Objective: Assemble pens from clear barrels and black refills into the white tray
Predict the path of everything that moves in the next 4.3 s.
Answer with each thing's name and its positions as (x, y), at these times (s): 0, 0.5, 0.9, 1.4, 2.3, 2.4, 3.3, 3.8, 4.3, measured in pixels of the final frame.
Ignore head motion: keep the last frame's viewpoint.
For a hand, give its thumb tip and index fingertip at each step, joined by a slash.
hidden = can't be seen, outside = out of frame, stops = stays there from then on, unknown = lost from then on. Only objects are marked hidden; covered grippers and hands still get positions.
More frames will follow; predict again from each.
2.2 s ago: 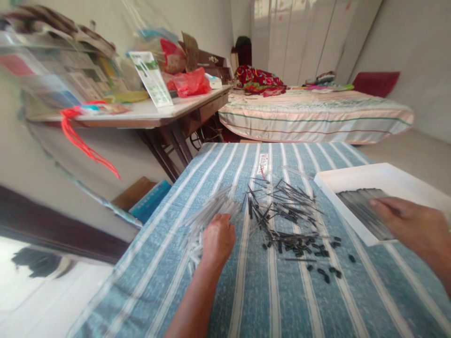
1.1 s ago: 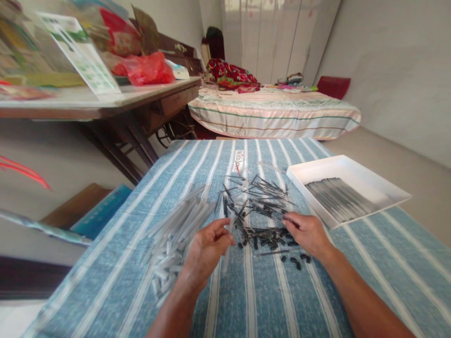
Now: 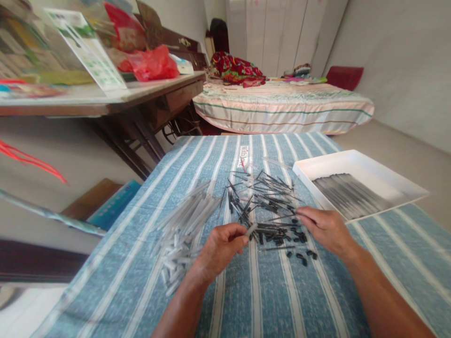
clear pen barrel: (241, 240) (246, 244) (252, 248) (245, 239) (257, 247) (258, 248) (261, 251) stops
black pen refill: (285, 217) (281, 223) (273, 232) hidden hidden hidden hidden hidden hidden
small black pen end piece: hidden hidden hidden hidden (292, 224) (290, 224) (280, 234) (277, 234) hidden
left hand: (247, 240)/(250, 243) (250, 246)/(254, 250) (259, 250)/(261, 253) (253, 236)/(254, 234) (265, 250)/(265, 249) (267, 251)/(265, 249) (271, 254)/(270, 254) (270, 254)/(270, 257) (268, 258)/(268, 262)
right hand: (300, 217)/(294, 215) (294, 222)/(287, 221) (287, 231)/(277, 226) (288, 232)/(286, 236) (294, 223)/(292, 222) (293, 223)/(289, 221) (283, 234)/(277, 232) (281, 235)/(275, 233) (278, 243)/(280, 247)

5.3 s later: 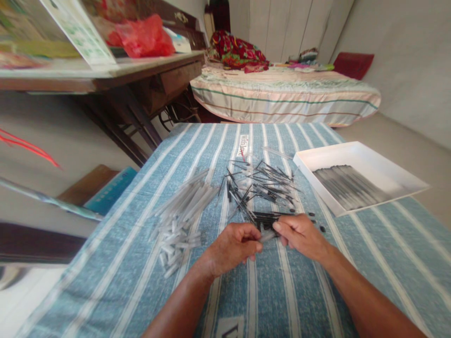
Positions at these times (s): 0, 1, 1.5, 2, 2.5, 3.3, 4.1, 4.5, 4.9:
clear pen barrel: (260, 240) (260, 239) (260, 236) (261, 234) (254, 228) (264, 229) (294, 232) (293, 233) (292, 239)
small black pen end piece: hidden hidden hidden hidden (262, 211) (265, 205) (322, 233) (321, 233) (323, 243)
left hand: (263, 248)/(262, 246) (263, 247)/(261, 246) (259, 242)/(259, 245) (257, 237)/(259, 242) (260, 230)/(257, 233) (266, 231)/(262, 230) unknown
right hand: (274, 226)/(283, 242) (273, 229)/(280, 240) (271, 228)/(283, 243) (270, 224)/(283, 239) (272, 221)/(277, 234) (258, 251)/(261, 255) (274, 233)/(270, 231) (274, 234)/(273, 235) (277, 239)/(270, 237)

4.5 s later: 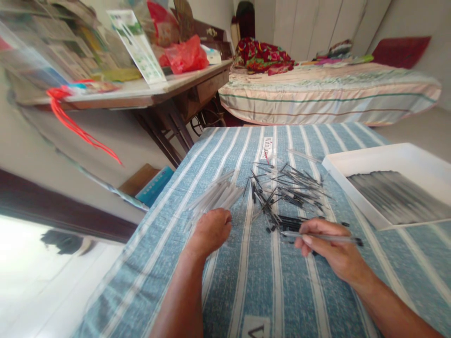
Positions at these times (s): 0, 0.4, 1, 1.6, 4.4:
small black pen end piece: (359, 242) (362, 252) (359, 251) (357, 246) hidden
clear pen cap: hidden (263, 221) (281, 229) (287, 230) hidden
left hand: (229, 226)/(232, 229) (263, 218)/(261, 215) (278, 223)/(275, 225) (280, 222)/(278, 229) (219, 215)/(223, 210)
right hand: (303, 236)/(301, 237) (306, 241)/(298, 239) (303, 240)/(299, 237) (300, 237)/(299, 237) (297, 223)/(295, 228)

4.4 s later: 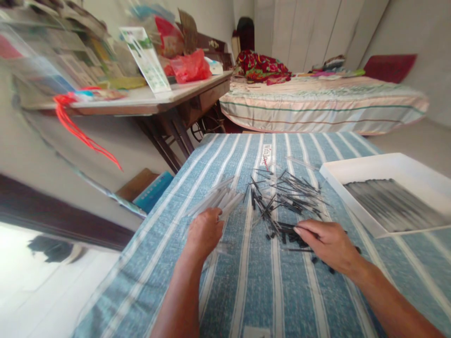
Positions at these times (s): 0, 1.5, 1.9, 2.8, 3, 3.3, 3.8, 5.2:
clear pen barrel: (227, 209) (254, 205) (267, 215) (281, 238) (282, 240) (284, 243) (285, 235) (294, 254)
black pen refill: hidden (298, 247) (299, 248) (321, 223) (321, 223) (320, 224) hidden hidden
left hand: (220, 222)/(224, 216) (257, 219)/(254, 220) (269, 233)/(267, 232) (277, 249)/(277, 251) (279, 254)/(277, 254) (280, 259)/(279, 257) (288, 251)/(286, 248) (299, 270)/(293, 265)
right hand: (297, 230)/(296, 236) (307, 250)/(312, 258) (309, 248)/(307, 252) (322, 227)/(315, 227) (321, 228)/(313, 228) (318, 228)/(312, 229) (320, 233)/(316, 224) (317, 236)/(309, 232)

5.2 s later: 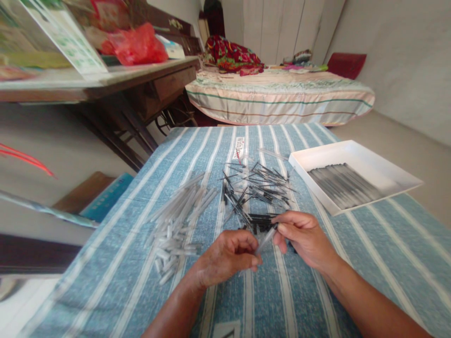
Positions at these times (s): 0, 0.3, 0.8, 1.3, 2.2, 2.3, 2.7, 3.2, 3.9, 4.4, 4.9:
left hand: (264, 264)/(259, 259) (263, 264)/(260, 259) (259, 267)/(256, 259) (258, 264)/(255, 257) (257, 269)/(255, 259) (258, 269)/(254, 258) (258, 268)/(254, 258) (260, 269)/(254, 258) (261, 268)/(255, 260) (260, 269)/(255, 260) (254, 260)/(255, 263)
right hand: (279, 227)/(273, 224) (278, 228)/(272, 226) (278, 231)/(274, 230) (278, 231)/(277, 231) (276, 228)/(287, 245) (277, 225)/(285, 242) (276, 227)/(279, 238) (275, 225)/(288, 244) (275, 225)/(284, 242) (274, 233)/(285, 244) (273, 233)/(288, 245)

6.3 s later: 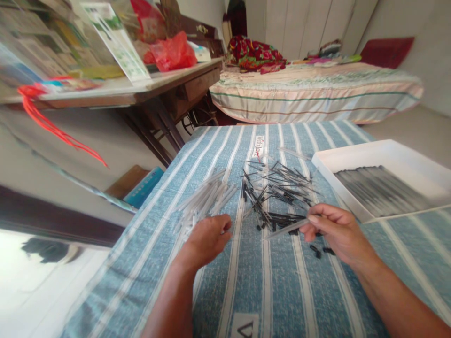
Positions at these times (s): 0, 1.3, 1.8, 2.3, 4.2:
left hand: (228, 234)/(229, 238) (264, 227)/(262, 229) (264, 226)/(259, 232) (266, 219)/(262, 224) (232, 206)/(232, 209)
right hand: (309, 217)/(309, 218) (297, 235)/(293, 233) (294, 234)/(292, 237) (295, 227)/(293, 224) unknown

